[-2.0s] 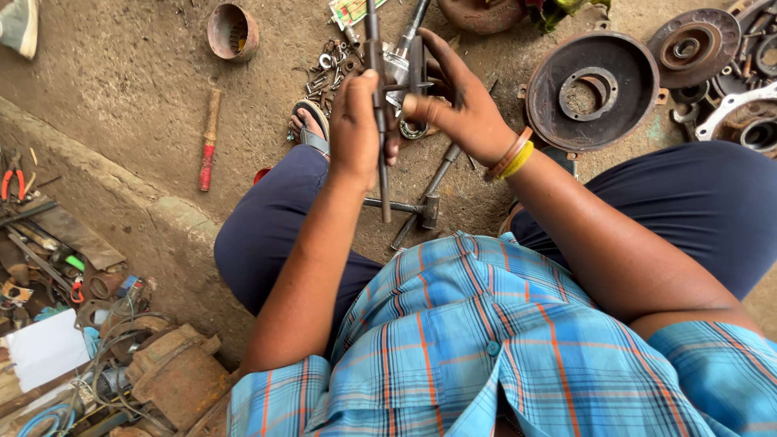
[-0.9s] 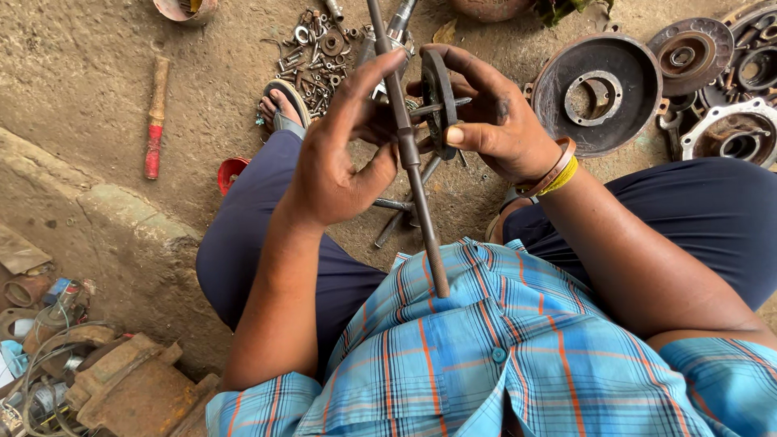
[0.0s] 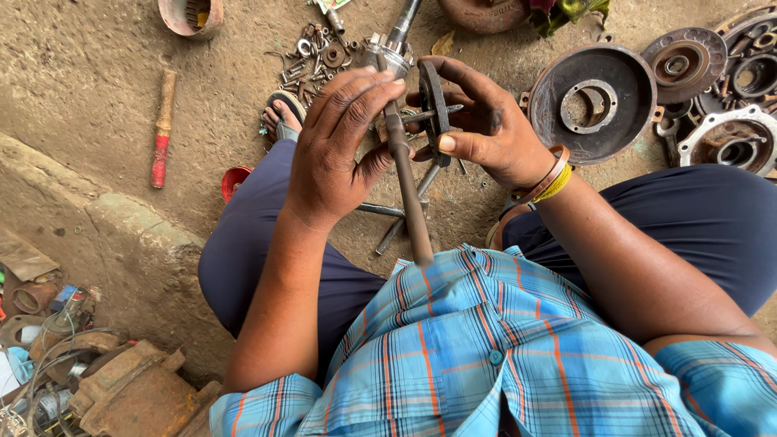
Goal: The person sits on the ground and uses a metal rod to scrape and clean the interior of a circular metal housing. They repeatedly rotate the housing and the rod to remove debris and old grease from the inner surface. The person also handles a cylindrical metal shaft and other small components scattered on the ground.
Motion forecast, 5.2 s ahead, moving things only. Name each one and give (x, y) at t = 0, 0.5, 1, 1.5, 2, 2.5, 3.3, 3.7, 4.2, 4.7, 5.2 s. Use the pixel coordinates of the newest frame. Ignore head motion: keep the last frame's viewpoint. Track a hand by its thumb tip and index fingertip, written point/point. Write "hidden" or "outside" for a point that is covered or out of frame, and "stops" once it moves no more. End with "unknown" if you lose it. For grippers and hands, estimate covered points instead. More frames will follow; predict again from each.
long metal tap wrench: (395, 121) (388, 115) (386, 119) (384, 101) (394, 100) (403, 96) (397, 114) (414, 90) (401, 104) (404, 98) (400, 105)
greasy metal ring housing: (433, 112) (433, 107) (437, 96) (442, 91) (438, 97) (446, 98) (437, 108) (447, 106) (442, 110) stops
left hand: (414, 147)/(397, 83) (401, 137)/(394, 104) (374, 101)/(383, 64) (390, 125)/(396, 109) (395, 106)/(397, 124) (409, 102)/(395, 64) (381, 82)/(392, 70) (411, 124)/(408, 72) (387, 83)/(401, 124) (404, 128)/(400, 73) (400, 110)/(383, 74)
right hand: (443, 147)/(431, 60) (436, 148)/(432, 54) (428, 151)/(443, 40) (435, 138)/(451, 40) (438, 131)/(444, 48) (449, 109)/(449, 56) (443, 122)/(442, 69) (458, 102)/(439, 75) (445, 117)/(445, 71) (452, 109)/(442, 75) (446, 121)/(447, 77)

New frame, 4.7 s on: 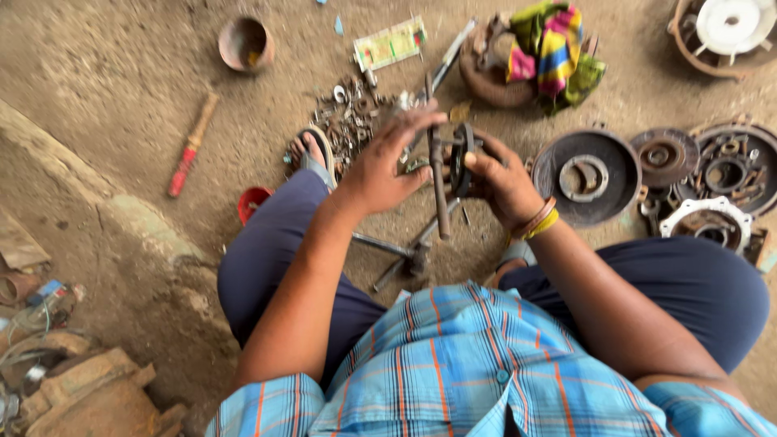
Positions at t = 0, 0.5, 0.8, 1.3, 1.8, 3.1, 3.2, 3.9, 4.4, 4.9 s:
left hand: (429, 168)/(436, 123) (430, 152)/(418, 122) (426, 140)/(435, 123) (442, 170)/(436, 128) (424, 127)/(421, 156) (435, 168)/(436, 121) (436, 162)/(429, 140) (431, 161)/(439, 105) (419, 128)/(436, 115) (437, 142)/(422, 148)
right hand: (471, 159)/(462, 132) (464, 169)/(465, 134) (469, 162)/(465, 136) (473, 159)/(456, 143) (463, 166)/(459, 137) (471, 153)/(458, 140) stops

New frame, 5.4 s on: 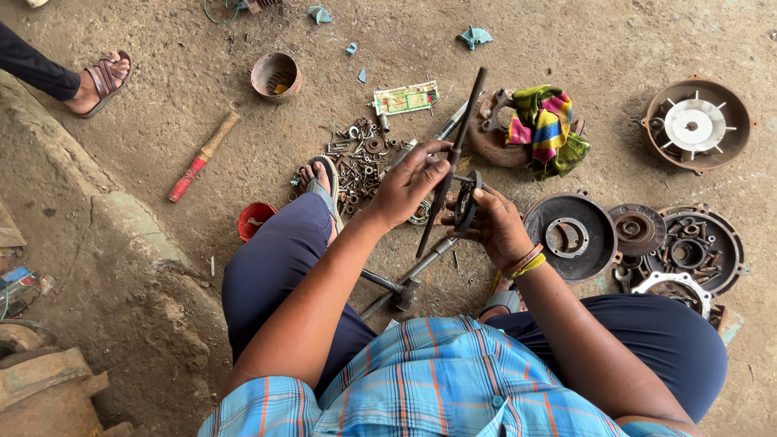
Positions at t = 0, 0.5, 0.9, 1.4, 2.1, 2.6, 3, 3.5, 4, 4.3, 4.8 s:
long metal tap wrench: (449, 170) (443, 181) (448, 174) (451, 173) (453, 174) (438, 187) (446, 172) (433, 183) (442, 177) (449, 168) (447, 182)
left hand: (445, 170)/(452, 148) (432, 161)/(445, 174) (442, 172)/(442, 191) (452, 180)/(450, 170) (446, 194)/(450, 168) (439, 163)/(435, 191) (442, 167)/(439, 175) (429, 158)/(435, 186) (440, 172)/(439, 178) (446, 170)/(465, 162) (433, 156)/(450, 171)

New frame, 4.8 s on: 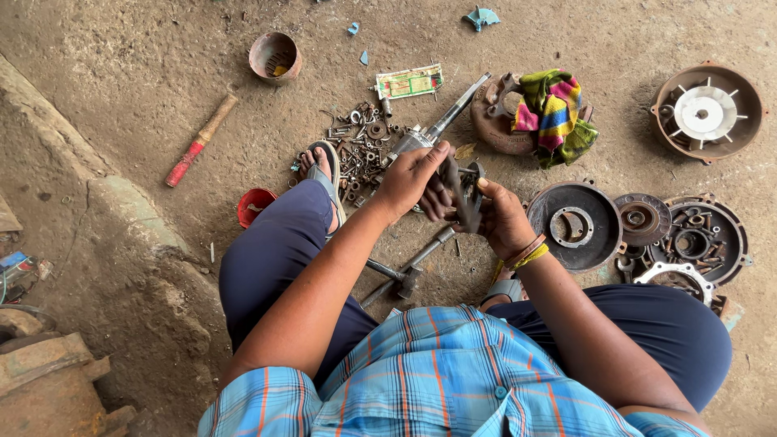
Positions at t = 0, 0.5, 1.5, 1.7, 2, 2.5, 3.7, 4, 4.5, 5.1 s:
long metal tap wrench: (450, 172) (457, 156) (455, 173) (465, 181) (465, 157) (459, 158) (456, 161) (460, 153) (443, 162) (441, 168)
greasy metal ring housing: (471, 194) (475, 187) (471, 194) (474, 193) (483, 183) (477, 191) (481, 186) (481, 187) (473, 186) (475, 181)
left hand: (437, 146)/(453, 161) (450, 171)/(460, 173) (451, 149)/(471, 129) (456, 158)/(461, 136) (468, 173)/(458, 135) (444, 137)/(448, 95) (454, 155)/(467, 134) (464, 161)/(465, 139) (449, 148)/(449, 170) (457, 174)/(448, 179)
right hand: (486, 180)/(461, 188) (493, 174)/(466, 183) (493, 177)/(458, 184) (496, 177)/(461, 179) (504, 170)/(476, 177) (495, 180)/(467, 183) (496, 176)/(475, 176) (498, 176)/(469, 181) (472, 194)/(485, 161) (472, 196)/(490, 145)

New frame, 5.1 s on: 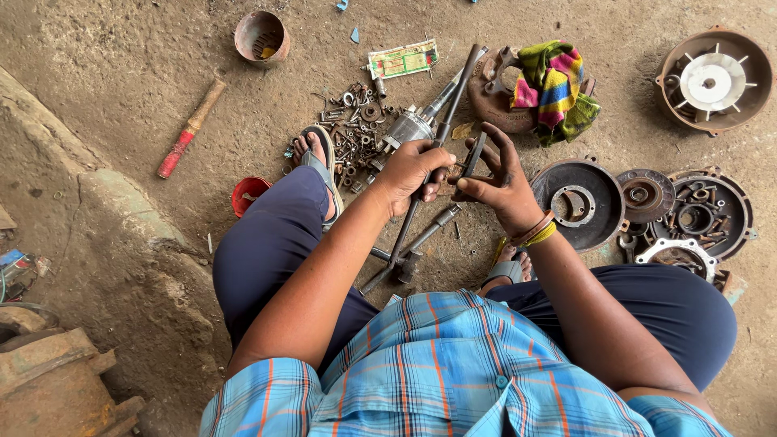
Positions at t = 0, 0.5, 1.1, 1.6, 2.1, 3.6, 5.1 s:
long metal tap wrench: (435, 152) (450, 166) (453, 179) (445, 168) (440, 160) (463, 196) (439, 181)
greasy metal ring housing: (470, 165) (480, 167) (490, 179) (479, 181) (456, 187) (492, 161) (490, 173)
left hand: (451, 158)/(443, 163) (463, 178)/(452, 178) (463, 193)/(444, 178) (456, 178)/(436, 156) (454, 168)/(434, 142) (473, 211)/(463, 177) (451, 195)/(443, 162)
right hand: (468, 180)/(485, 126) (519, 139)/(487, 137) (523, 144)/(485, 144) (512, 160)/(472, 148) (482, 161)/(449, 159) (530, 137)/(490, 120) (541, 155)/(498, 141)

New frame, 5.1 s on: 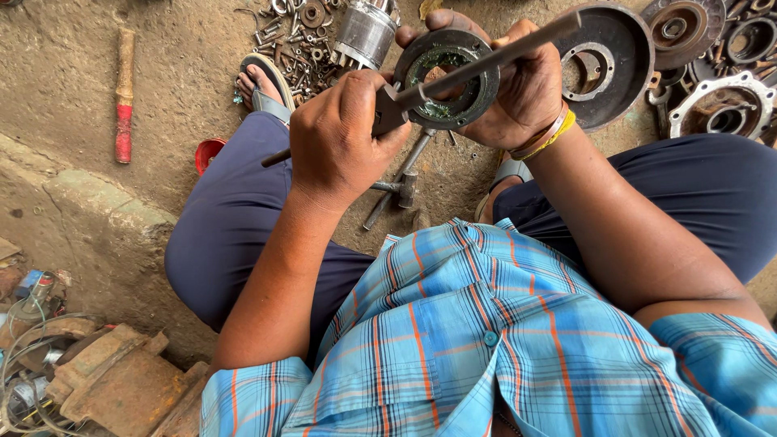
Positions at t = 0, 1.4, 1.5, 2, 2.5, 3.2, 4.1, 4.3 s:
long metal tap wrench: (385, 109) (370, 99) (371, 99) (369, 97) (393, 99) (365, 84) (288, 78) (288, 75)
greasy metal ring housing: (446, 79) (420, 106) (420, 107) (407, 104) (414, 109) (406, 89) (448, 98) (454, 113)
left hand: (409, 120)/(379, 83) (399, 97)/(364, 73) (398, 98)/(363, 72) (398, 99)/(362, 71) (415, 104)/(385, 76) (394, 78)/(382, 89) (319, 62)/(304, 70) (319, 62)/(304, 69)
right hand: (511, 30)/(445, 27) (465, 82)/(385, 56) (465, 82)/(386, 56) (451, 101)/(382, 77) (435, 68)/(388, 83) (434, 77)/(402, 47) (514, 35)/(408, 76) (517, 38)/(410, 91)

